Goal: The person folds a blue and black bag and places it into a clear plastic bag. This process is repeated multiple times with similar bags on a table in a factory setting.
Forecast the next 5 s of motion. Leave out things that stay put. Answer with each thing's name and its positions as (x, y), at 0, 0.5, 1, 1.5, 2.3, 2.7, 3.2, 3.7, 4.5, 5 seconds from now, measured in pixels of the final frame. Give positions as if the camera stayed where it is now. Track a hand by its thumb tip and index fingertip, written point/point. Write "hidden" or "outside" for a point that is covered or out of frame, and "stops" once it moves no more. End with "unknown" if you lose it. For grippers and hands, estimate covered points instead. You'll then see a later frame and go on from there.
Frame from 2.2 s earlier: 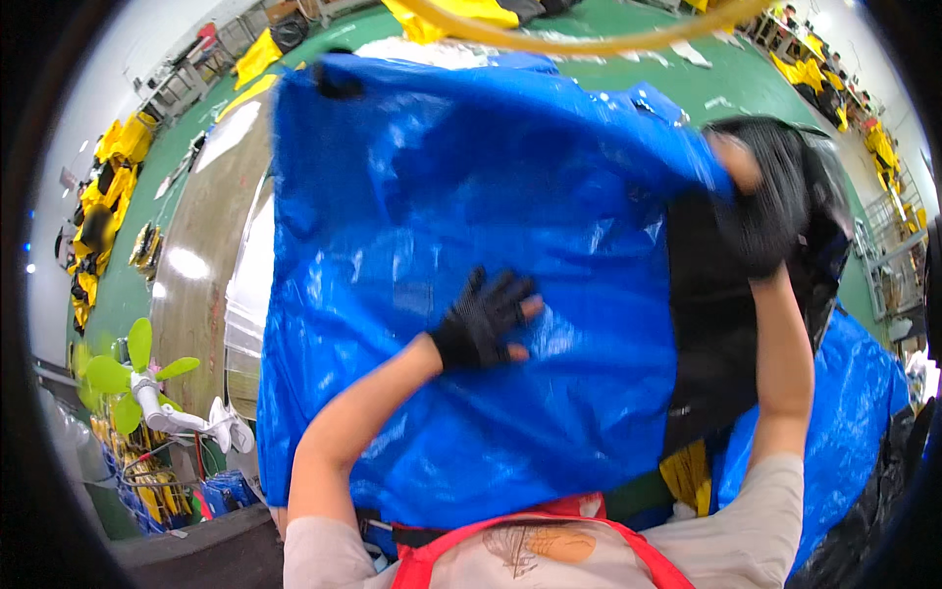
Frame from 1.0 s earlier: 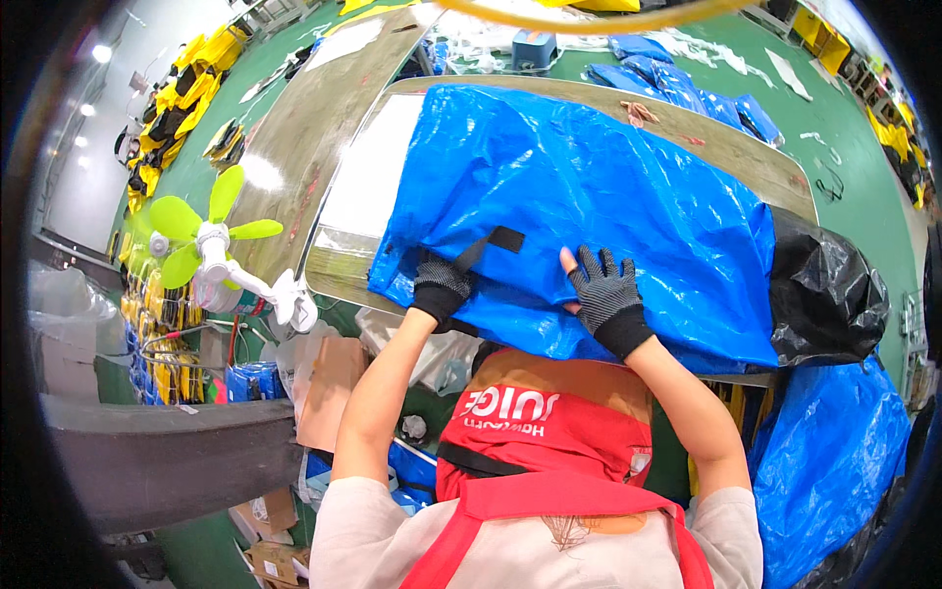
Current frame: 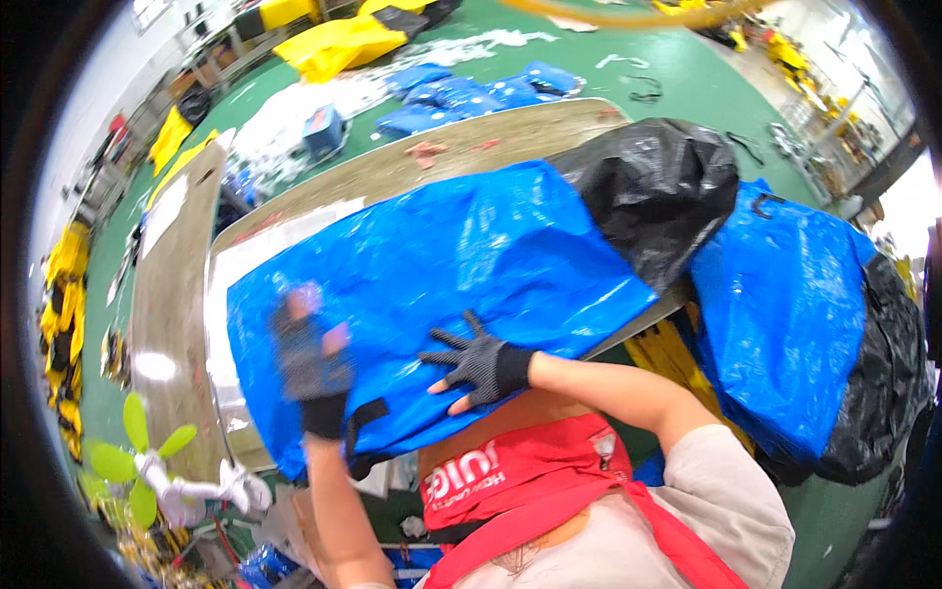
blue and black tarp bag: (493, 272) (508, 264) (524, 298) (520, 331) (511, 368) (473, 365) (489, 356) (541, 330) (533, 322) (571, 332)
left hand: (344, 332)/(308, 298) (543, 277)/(526, 230) (543, 335)/(535, 276) (575, 322)/(590, 284) (350, 442)/(367, 417) (252, 479)/(245, 455) (257, 418)/(247, 439) (290, 387)/(265, 368) (281, 383)/(260, 363) (293, 387)/(270, 364)
right hand: (456, 414)/(436, 389) (613, 182)/(603, 169) (642, 351)/(629, 304) (626, 366)/(611, 346) (614, 282)/(628, 262) (618, 270)/(632, 257) (623, 262)/(642, 256) (707, 257)/(725, 259) (716, 251)/(721, 247) (744, 175)/(747, 188)

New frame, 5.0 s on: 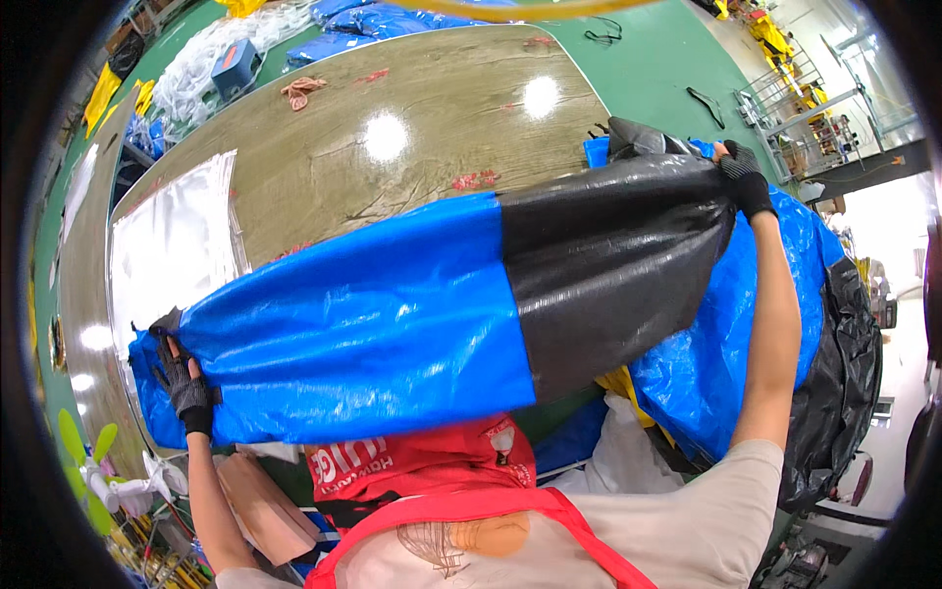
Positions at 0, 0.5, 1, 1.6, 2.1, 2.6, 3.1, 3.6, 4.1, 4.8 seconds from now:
blue and black tarp bag: (456, 309) (384, 320) (394, 319) (409, 293) (401, 294) (306, 330) (300, 328) (291, 327) (386, 297) (360, 297)
left hand: (190, 358)/(167, 335) (197, 360)/(175, 341) (151, 353)/(147, 369) (418, 304)/(392, 238) (503, 299)/(494, 232) (409, 370)/(415, 333) (159, 387)/(159, 393) (206, 375)/(191, 299) (470, 253)/(436, 194) (306, 240)/(352, 265)
right hand: (712, 140)/(713, 156) (616, 199)/(620, 155) (549, 195)/(583, 191) (544, 200)/(575, 174) (662, 244)/(666, 232) (360, 373)/(342, 308) (269, 366)/(273, 287) (274, 340)/(272, 304) (362, 427)/(347, 393) (493, 301)/(504, 256)

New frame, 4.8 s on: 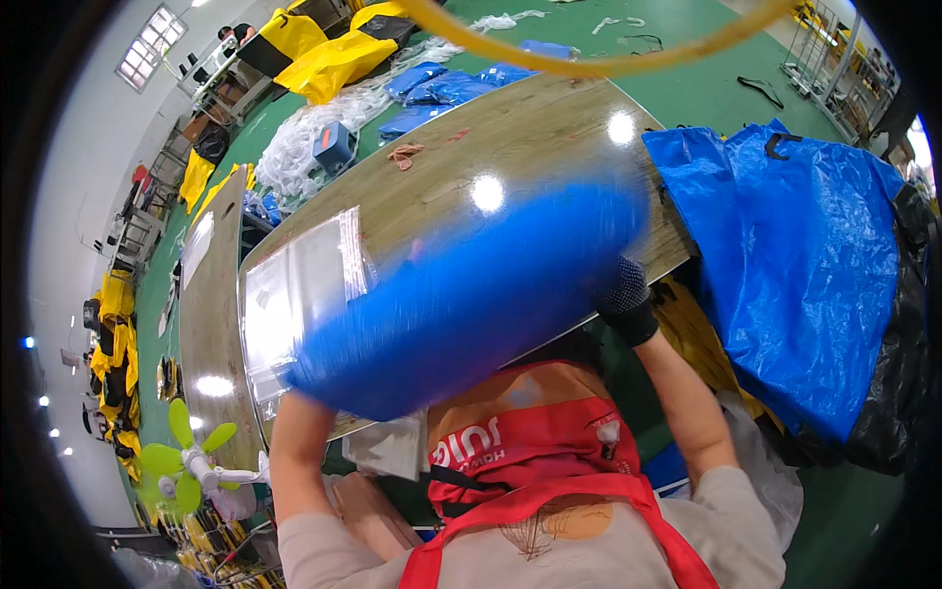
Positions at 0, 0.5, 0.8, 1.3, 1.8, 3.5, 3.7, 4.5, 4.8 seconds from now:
blue and black tarp bag: (471, 294) (496, 341) (507, 345) (571, 341) (580, 338) (521, 356) (551, 350) (556, 354) (547, 354)
clear plastic bag: hidden hidden hidden (306, 298) (307, 310) (368, 318) (382, 322) (404, 321) (399, 320)
left hand: (426, 258)/(465, 278) (484, 373)/(446, 333) (447, 413)/(412, 393) (402, 271)/(403, 280) (385, 222)/(368, 205) (410, 325)/(407, 300) (433, 341)/(426, 309) (427, 333)/(424, 309) (416, 325)/(421, 308)
right hand: (572, 282)/(577, 249) (571, 377)/(564, 357) (575, 382)/(579, 363) (632, 375)/(633, 349) (635, 360)/(638, 347) (591, 337)/(585, 326) (623, 339)/(615, 325) (623, 337)/(616, 325) (615, 333)/(608, 321)

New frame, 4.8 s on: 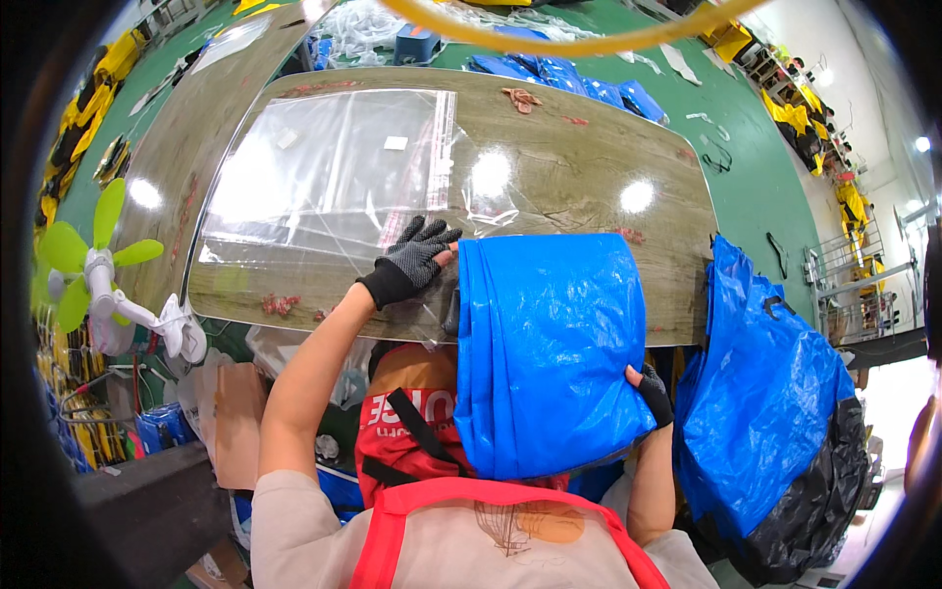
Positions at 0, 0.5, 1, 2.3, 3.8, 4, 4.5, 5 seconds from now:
blue and black tarp bag: (551, 353) (460, 352) (474, 344) (488, 362) (512, 374) (515, 375) (500, 367) (479, 375)
clear plastic bag: (439, 239) (427, 206) (449, 181) (495, 193) (561, 225) (566, 250) (537, 241) (526, 242)
left hand: (450, 255)/(458, 241) (437, 277)/(446, 238) (440, 293)/(436, 239) (425, 308)/(420, 294) (462, 345)/(455, 292) (439, 370)/(434, 332) (444, 381)/(429, 343) (423, 322)/(418, 294)
right hand: (629, 369)/(615, 355) (559, 352)/(551, 334) (535, 221)/(530, 226) (563, 344)/(551, 315) (576, 370)/(575, 341) (582, 384)/(586, 345) (544, 409)/(563, 391) (548, 382)/(545, 347)

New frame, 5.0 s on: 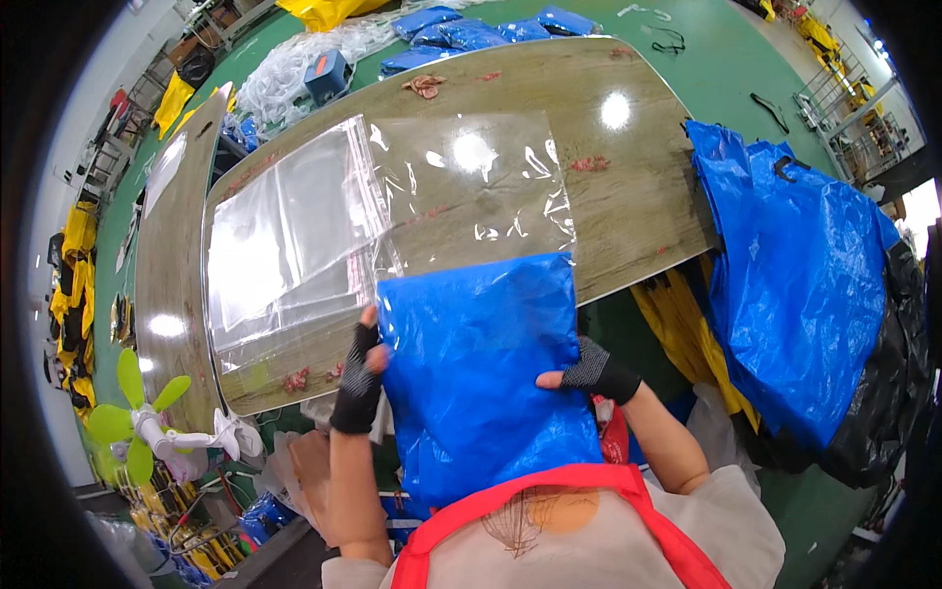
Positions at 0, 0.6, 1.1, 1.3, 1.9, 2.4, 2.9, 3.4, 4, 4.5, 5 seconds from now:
blue and black tarp bag: (486, 375) (504, 372) (490, 356) (489, 362) (509, 368) (493, 363) (522, 356) (520, 374) (498, 371) (508, 375) (509, 359)
clear plastic bag: (474, 228) (484, 235) (468, 237) (461, 257) (473, 233) (441, 237) (461, 233) (486, 254) (484, 257) (490, 299) (499, 310)
left hand: (412, 348)/(406, 320) (456, 405)/(423, 361) (450, 432)/(426, 393) (479, 427)/(447, 392) (444, 400)/(435, 372) (441, 376)/(447, 376) (429, 383)/(423, 367) (465, 401)/(452, 378) (432, 393)/(422, 353) (436, 370)/(433, 346) (480, 450)/(445, 389)
right hand: (552, 359)/(545, 320) (578, 377)/(566, 343) (555, 385)/(559, 349) (552, 383)/(564, 346) (488, 409)/(470, 348) (460, 416)/(441, 377) (581, 245)/(587, 224) (582, 368)/(576, 347) (563, 335)/(548, 307) (573, 328)/(552, 318) (576, 389)/(585, 353)

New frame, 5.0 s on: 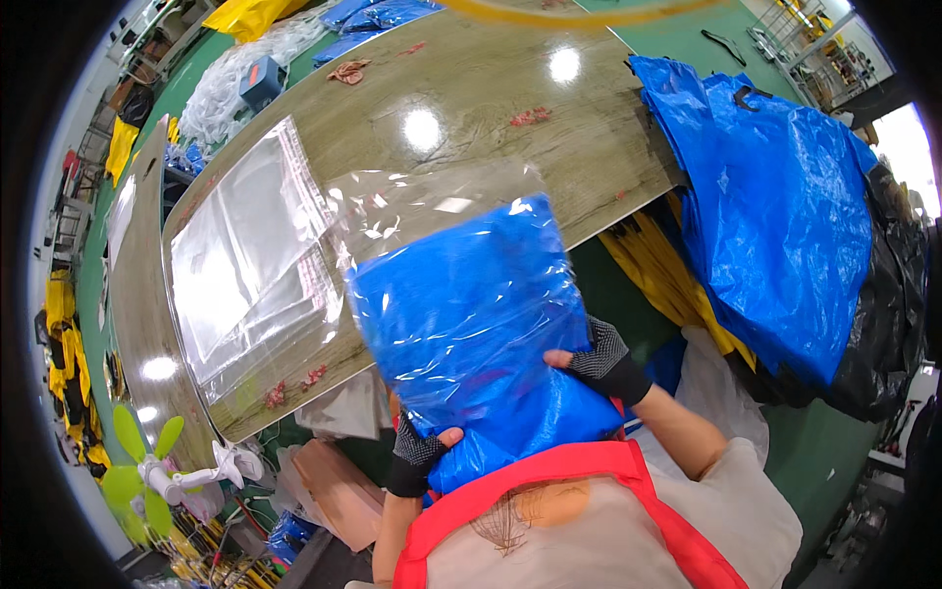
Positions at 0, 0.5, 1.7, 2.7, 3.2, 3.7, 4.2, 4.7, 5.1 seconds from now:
blue and black tarp bag: (474, 336) (463, 342) (463, 364) (462, 342) (476, 352) (464, 341) (457, 335) (410, 264) (456, 272)
clear plastic bag: (453, 287) (432, 269) (437, 310) (438, 298) (455, 315) (451, 318) (438, 302) (339, 251) (303, 252)
left hand: (462, 435)/(418, 377) (385, 385)/(376, 352) (371, 346)/(377, 328) (420, 406)/(412, 371) (423, 387)/(400, 358) (471, 454)/(411, 402) (458, 473)/(429, 425) (507, 356)/(485, 329) (462, 258)/(457, 216)
right hand: (548, 356)/(553, 315) (541, 308)/(535, 301) (526, 286)/(519, 287) (531, 341)/(523, 315) (558, 324)/(541, 305) (543, 377)/(561, 323) (583, 415)/(570, 342) (563, 298)/(562, 239) (558, 321)/(550, 279)

